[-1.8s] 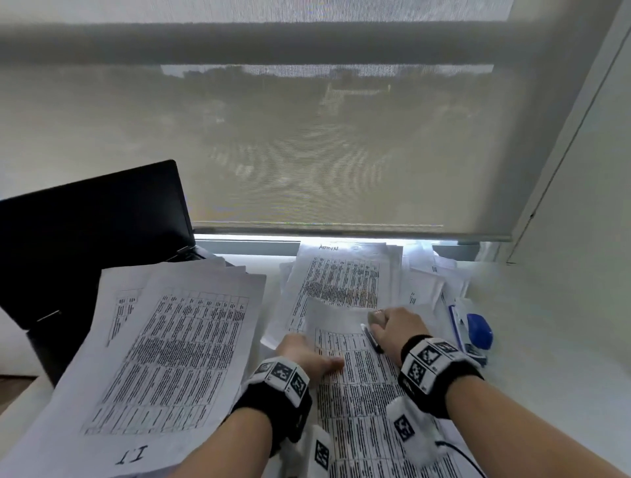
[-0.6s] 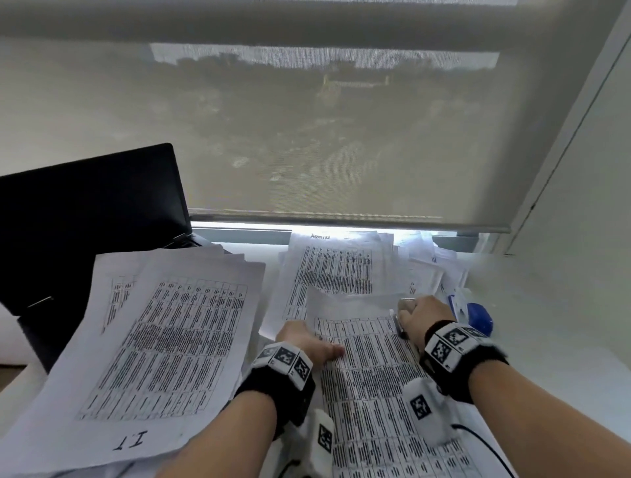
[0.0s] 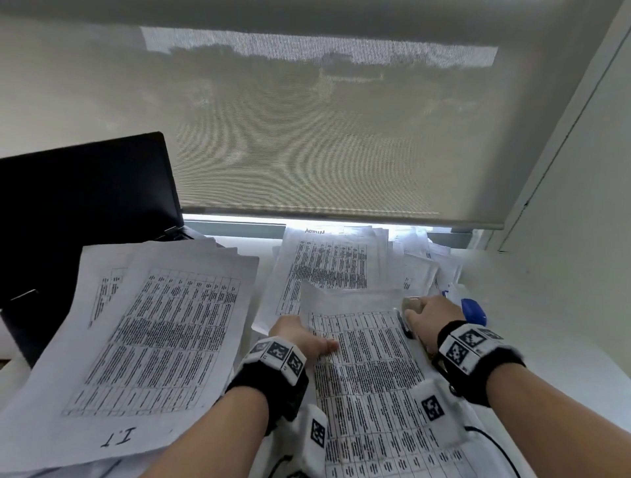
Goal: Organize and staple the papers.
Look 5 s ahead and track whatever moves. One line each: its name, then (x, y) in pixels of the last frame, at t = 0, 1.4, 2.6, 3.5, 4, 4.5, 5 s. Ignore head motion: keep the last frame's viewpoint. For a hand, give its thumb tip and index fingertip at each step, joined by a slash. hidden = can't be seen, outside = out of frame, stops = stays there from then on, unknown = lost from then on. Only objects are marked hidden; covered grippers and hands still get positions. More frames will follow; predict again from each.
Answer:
printed paper set marked I.T: (375, 379) (371, 374) outside (435, 423) (350, 369) (343, 353) (341, 353)
grey-beige metal stapler: (410, 317) (393, 289) outside outside (535, 363) hidden hidden
blue and white stapler: (471, 310) (471, 310) (471, 310) (471, 310) (471, 310) (463, 313) (502, 314)
left hand: (340, 344)/(314, 340) (339, 340)/(309, 338) (450, 400)/(426, 396) (412, 336)/(397, 338) (319, 309)/(299, 314) (314, 295)/(303, 295) (309, 294)/(291, 292)
right hand: (411, 311)/(408, 320) (386, 274)/(389, 274) outside outside (529, 347)/(541, 370) (459, 301)/(462, 306) (471, 316)/(465, 297)

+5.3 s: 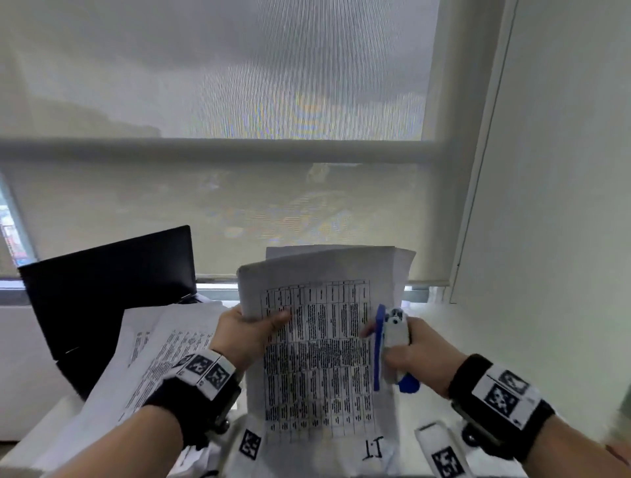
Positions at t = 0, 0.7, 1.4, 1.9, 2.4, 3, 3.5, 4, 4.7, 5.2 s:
printed paper set marked I.T: (320, 357) (391, 327) (392, 347) (388, 346) (390, 344) (389, 355) (421, 365) (403, 394) (179, 384) (169, 385)
blue and white stapler: (393, 347) (456, 349) (461, 359) (453, 367) (459, 354) (506, 280) (450, 218) (400, 230) (377, 353) (399, 369)
left hand: (292, 313)/(280, 315) (356, 304)/(352, 295) (362, 325)/(357, 316) (341, 313)/(338, 317) (337, 299)/(336, 304) (336, 314)/(343, 315) (374, 323)/(379, 321) (346, 342)/(352, 336) (158, 316)/(150, 294) (291, 383)/(303, 356)
right hand: (389, 358)/(365, 341) (436, 365)/(434, 340) (446, 378)/(440, 352) (441, 388)/(435, 359) (444, 377)/(439, 350) (475, 269)/(490, 269) (421, 194)/(433, 198) (386, 200)/(393, 218) (358, 339)/(370, 348) (390, 347)/(392, 355)

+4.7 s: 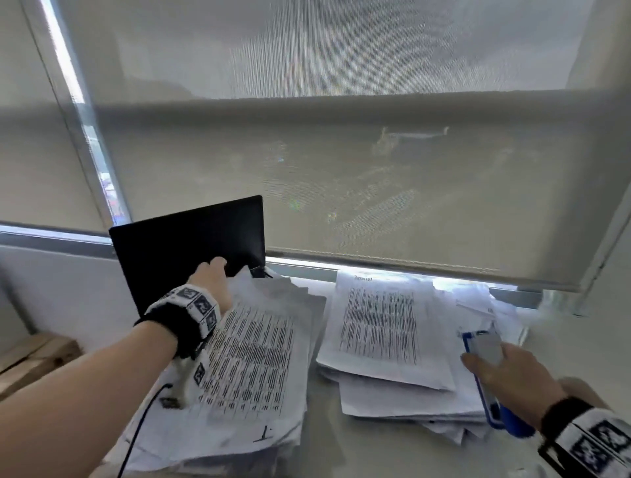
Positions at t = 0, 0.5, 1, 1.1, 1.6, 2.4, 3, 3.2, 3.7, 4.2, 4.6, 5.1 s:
printed paper set marked Admin: (381, 327) (381, 327) (411, 296) (417, 294) (418, 311) (460, 401) (457, 475) (426, 443) (376, 398) (367, 386) (373, 385) (363, 376)
grey-beige metal stapler: (582, 391) (582, 391) (576, 402) (575, 404) (568, 415) (630, 470) (496, 426) (445, 414) (373, 362) (380, 372) (381, 378) (362, 349)
blue and white stapler: (493, 379) (509, 397) (518, 373) (521, 369) (527, 374) stops
left hand: (229, 291)/(222, 267) (366, 385)/(380, 355) (355, 360)/(357, 365) (358, 350)/(361, 353) (352, 358)/(354, 361) (422, 441)/(420, 433) (378, 460)/(372, 393) (378, 455)/(351, 372) (374, 454)/(350, 364) (363, 406)/(345, 349) (351, 378)/(338, 347) (355, 378)/(338, 354)
right hand: (462, 354)/(479, 369) (494, 363)/(496, 374) (510, 338)/(523, 345) (510, 330)/(520, 341) (556, 408)/(565, 385) (630, 462)/(613, 419) (491, 423)/(476, 379) (438, 413)/(433, 374) (361, 353)/(374, 358) (367, 355)/(372, 354) (368, 366)/(374, 352) (355, 339)/(361, 336)

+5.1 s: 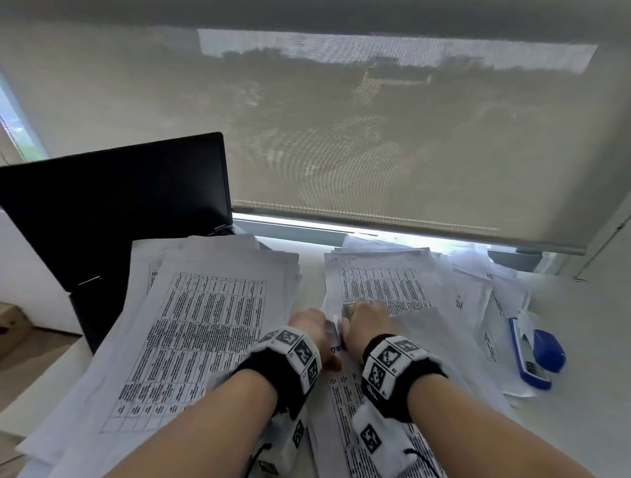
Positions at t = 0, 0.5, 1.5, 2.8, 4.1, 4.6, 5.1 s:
printed paper set marked Admin: (370, 406) (371, 406) (386, 411) (388, 408) (392, 407) (393, 406) (397, 398)
grey-beige metal stapler: (347, 320) (352, 336) (403, 353) (421, 339) (425, 339) (418, 332) (419, 333)
left hand: (341, 360)/(320, 330) (339, 362)/(321, 334) (343, 364)/(318, 336) (341, 358)/(313, 327) (341, 363)/(315, 334) (342, 366)/(318, 332) (394, 329)/(391, 310)
right hand: (343, 316)/(348, 310) (346, 335)/(354, 329) (391, 348)/(398, 339) (413, 330)/(422, 336) (417, 332)/(422, 333) (410, 324)/(417, 321) (411, 323)/(418, 317)

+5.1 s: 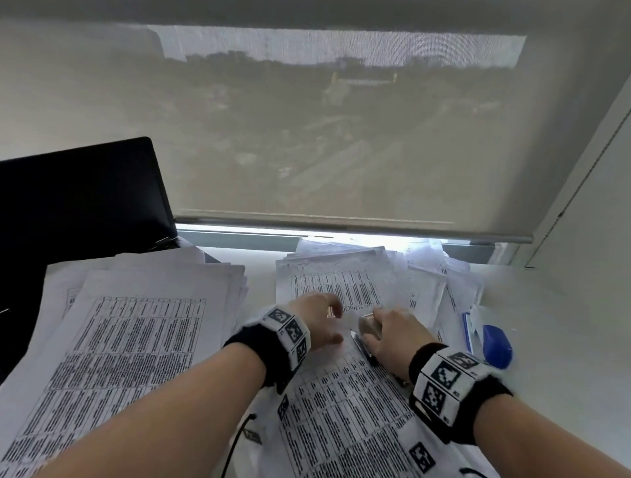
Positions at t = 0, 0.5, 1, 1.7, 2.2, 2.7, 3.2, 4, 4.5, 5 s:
printed paper set marked Admin: (347, 414) (351, 419) (344, 417) (350, 433) (350, 433) (350, 433) (350, 433) (367, 449) (372, 443) (358, 442)
grey-beige metal stapler: (370, 340) (368, 338) (358, 332) (404, 348) hidden hidden hidden outside stops
blue and white stapler: (488, 341) (488, 341) (488, 341) (488, 341) (488, 341) (488, 341) (488, 341) (488, 341) (477, 345) (430, 402)
left hand: (344, 338)/(342, 317) (349, 327)/(346, 327) (339, 331)/(339, 330) (330, 317)/(330, 320) outside outside outside (321, 404)/(282, 339) (313, 400)/(277, 335) (300, 389)/(292, 351)
right hand: (361, 330)/(369, 322) (362, 332)/(370, 324) (357, 324)/(363, 321) (388, 320)/(402, 290) outside outside outside (526, 335)/(539, 320) (478, 335)/(489, 348) (425, 427)/(421, 409)

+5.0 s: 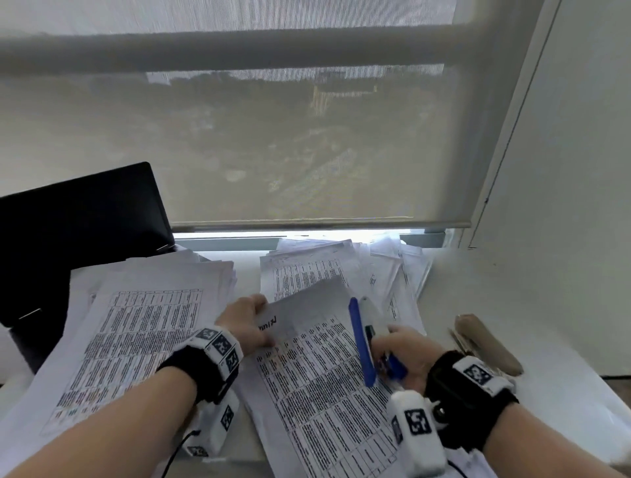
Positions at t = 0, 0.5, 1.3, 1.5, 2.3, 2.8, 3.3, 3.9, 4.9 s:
printed paper set marked Admin: (330, 389) (331, 379) (331, 378) (329, 375) (325, 373) (326, 374) (325, 364) (324, 357) (325, 375)
blue and white stapler: (375, 343) (383, 361) (379, 349) (380, 351) (383, 350) (382, 351) (383, 351) (386, 350) (392, 348)
left hand: (280, 345)/(272, 318) (282, 421)/(298, 393) (276, 358)/(281, 328) (272, 365)/(280, 362) (264, 358)/(260, 340) (271, 353)/(276, 346) (274, 369)/(279, 365) (263, 378)/(263, 373) (274, 337)/(276, 340)
right hand: (369, 358)/(368, 347) (379, 362)/(374, 353) (372, 366)/(371, 354) (371, 366)/(371, 357) (372, 367)/(374, 356) (374, 365)/(372, 355) (373, 365)/(369, 352) (378, 367)/(373, 346) (386, 347)/(384, 344)

